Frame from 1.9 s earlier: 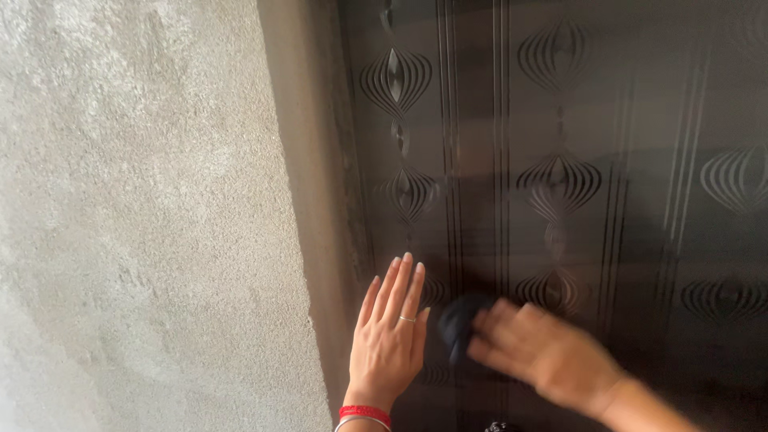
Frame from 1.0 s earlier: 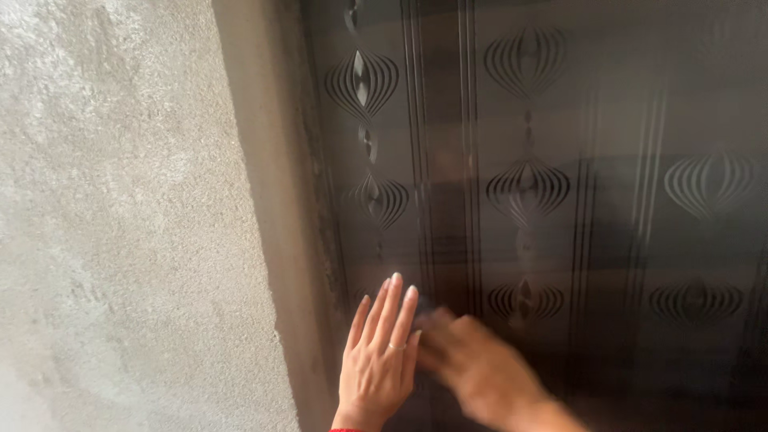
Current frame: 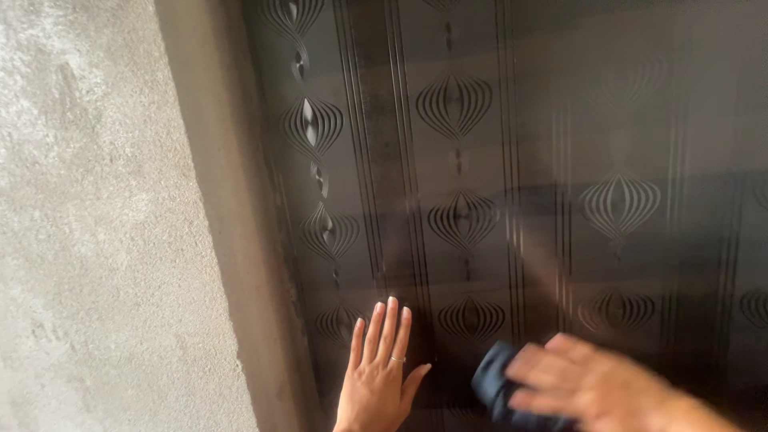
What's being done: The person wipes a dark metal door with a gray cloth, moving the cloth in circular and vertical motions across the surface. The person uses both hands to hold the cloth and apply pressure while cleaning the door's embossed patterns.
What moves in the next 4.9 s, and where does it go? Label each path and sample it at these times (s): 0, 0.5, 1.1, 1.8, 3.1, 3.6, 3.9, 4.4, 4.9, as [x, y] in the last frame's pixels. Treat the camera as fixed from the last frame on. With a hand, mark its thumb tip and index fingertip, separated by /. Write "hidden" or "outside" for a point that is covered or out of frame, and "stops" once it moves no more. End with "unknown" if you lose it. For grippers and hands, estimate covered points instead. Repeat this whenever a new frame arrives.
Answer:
blue-gray cloth: [509, 386] [726, 260] [482, 286] [570, 257] outside [744, 285] [681, 306] outside [573, 277]
left hand: [427, 363]/[402, 309] [434, 359]/[408, 301] [436, 295]/[406, 246] [487, 259]/[425, 244] [476, 254]/[401, 254] [437, 263]/[375, 246] [469, 269]/[407, 249] [492, 271]/[425, 248] [488, 278]/[423, 247]
right hand: [564, 406]/[522, 394] [666, 285]/[737, 264] [500, 334]/[491, 285] [592, 291]/[582, 242] [756, 257]/outside [757, 291]/outside [708, 306]/[711, 281] outside [601, 324]/[585, 281]

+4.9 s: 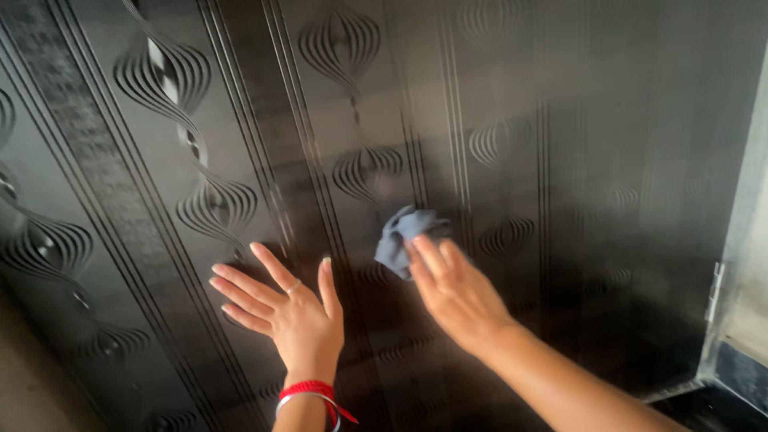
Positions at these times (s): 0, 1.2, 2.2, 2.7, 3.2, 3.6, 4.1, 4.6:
blue-gray cloth: [409, 240] [463, 248] [487, 273] [450, 379] [425, 296] [430, 286] [405, 381] [479, 280]
left hand: [326, 263]/[248, 248] [353, 295]/[297, 265] [393, 316]/[366, 267] [393, 314]/[364, 268] [382, 318]/[368, 271] [372, 322]/[373, 274] [378, 320]/[379, 275] [380, 330]/[389, 282]
right hand: [438, 277]/[419, 242] [503, 270]/[456, 256] [521, 295]/[479, 294] [472, 392]/[456, 392] [451, 334]/[421, 328] [463, 316]/[432, 316] [442, 398]/[415, 402] [509, 297]/[470, 300]

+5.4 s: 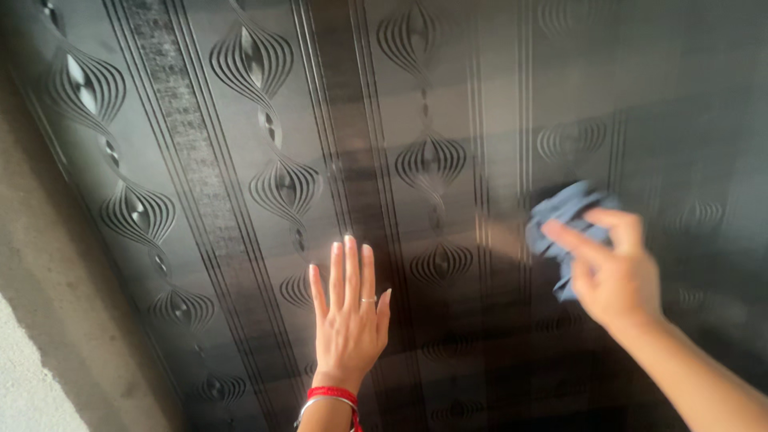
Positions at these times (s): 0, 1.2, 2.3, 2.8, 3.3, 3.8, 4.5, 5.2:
blue-gray cloth: [571, 230] [637, 214] [665, 270] [565, 241] [581, 204] [558, 202] [714, 254] [609, 220]
left hand: [387, 292]/[361, 247] [390, 285]/[362, 242] [391, 279]/[357, 233] [391, 276]/[351, 232] [393, 276]/[356, 229] [415, 263]/[355, 229] [504, 247]/[463, 194] [500, 251]/[491, 198]
right hand: [580, 257]/[554, 233] [632, 225]/[648, 190] [654, 280]/[683, 256] [556, 272]/[566, 227] [583, 241]/[576, 197] [559, 235]/[561, 188] [692, 270]/[735, 235] [607, 265]/[608, 215]

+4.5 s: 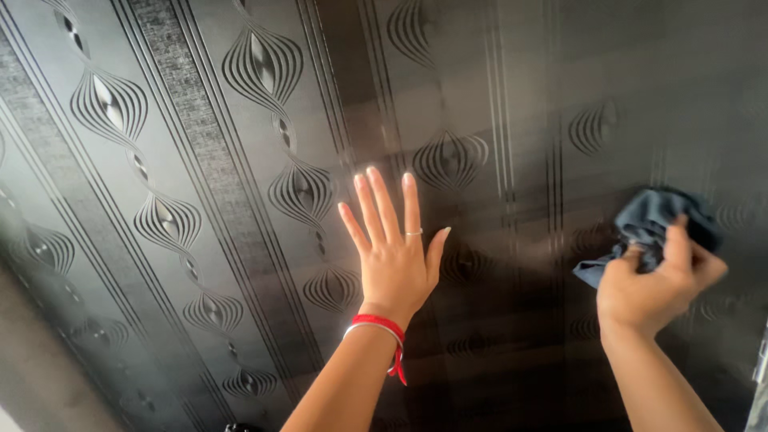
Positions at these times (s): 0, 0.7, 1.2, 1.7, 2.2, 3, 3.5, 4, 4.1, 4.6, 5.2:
blue-gray cloth: [652, 233] [549, 201] [527, 178] [662, 282] [558, 199] [684, 152] [731, 302] [577, 162] [566, 189] [623, 213] [426, 189]
left hand: [444, 228]/[400, 176] [439, 231]/[425, 179] [447, 237]/[453, 187] [444, 229]/[415, 188] [485, 249]/[470, 199] [505, 270]/[513, 219] [496, 273]/[520, 222] [462, 241]/[479, 193] [454, 238]/[470, 191] [424, 235]/[430, 186] [366, 214]/[351, 162]
right hand: [632, 249]/[669, 214] [549, 245]/[547, 196] [520, 220]/[529, 171] [660, 268]/[712, 254] [553, 236]/[568, 178] [658, 179]/[709, 127] [711, 293]/outside [564, 204]/[580, 149] [555, 228]/[565, 172] [602, 220]/[650, 184] [443, 230]/[412, 188]

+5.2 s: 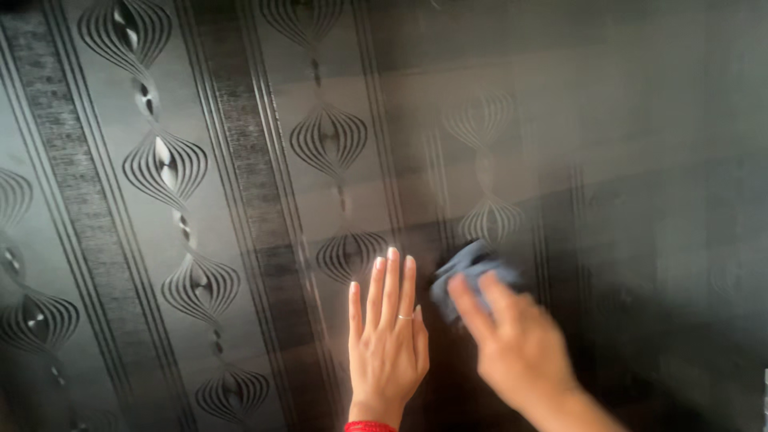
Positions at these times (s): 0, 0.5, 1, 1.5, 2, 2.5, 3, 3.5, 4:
blue-gray cloth: [473, 281] [594, 240] [466, 284] [625, 256] [441, 256] [606, 229] [538, 210] [512, 213] [619, 224]
left hand: [417, 312]/[403, 258] [408, 300]/[389, 253] [373, 277]/[340, 237] [362, 256]/[318, 220] [366, 253]/[324, 216] [376, 253]/[334, 214] [382, 256]/[337, 218] [383, 258]/[341, 221] [386, 260]/[345, 221]
right hand: [494, 322]/[462, 280] [574, 261]/[589, 217] [489, 325]/[449, 283] [607, 266]/[627, 227] [458, 302]/[427, 254] [591, 259]/[599, 209] [529, 250]/[527, 199] [514, 261]/[500, 208] [596, 240]/[623, 200]

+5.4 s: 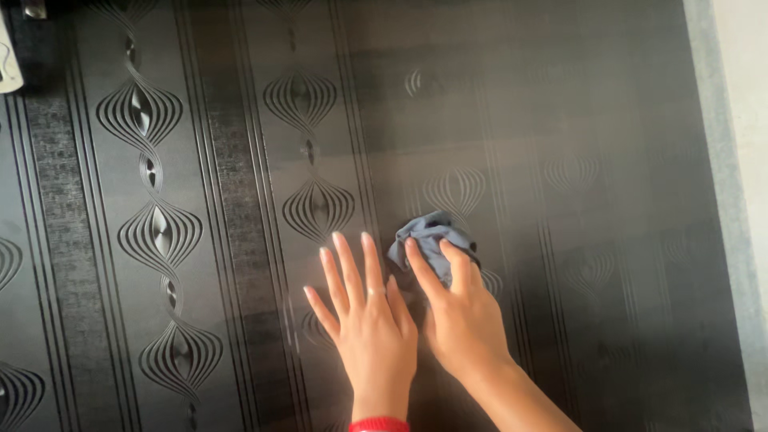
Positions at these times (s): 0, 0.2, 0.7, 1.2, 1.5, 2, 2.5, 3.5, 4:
blue-gray cloth: [432, 247] [500, 260] [651, 364] [498, 315] [646, 369] [489, 370] [565, 375] outside outside
left hand: [392, 287]/[364, 242] [401, 320]/[376, 275] [403, 325]/[381, 279] [403, 344]/[380, 298] [414, 363]/[398, 315] [434, 414]/[416, 357] outside/[420, 380] outside outside
right hand: [440, 303]/[417, 245] [491, 302]/[490, 246] [629, 370]/[667, 340] [503, 357]/[495, 304] [630, 377]/[655, 344] [489, 417]/[473, 364] [546, 391]/[544, 346] outside outside

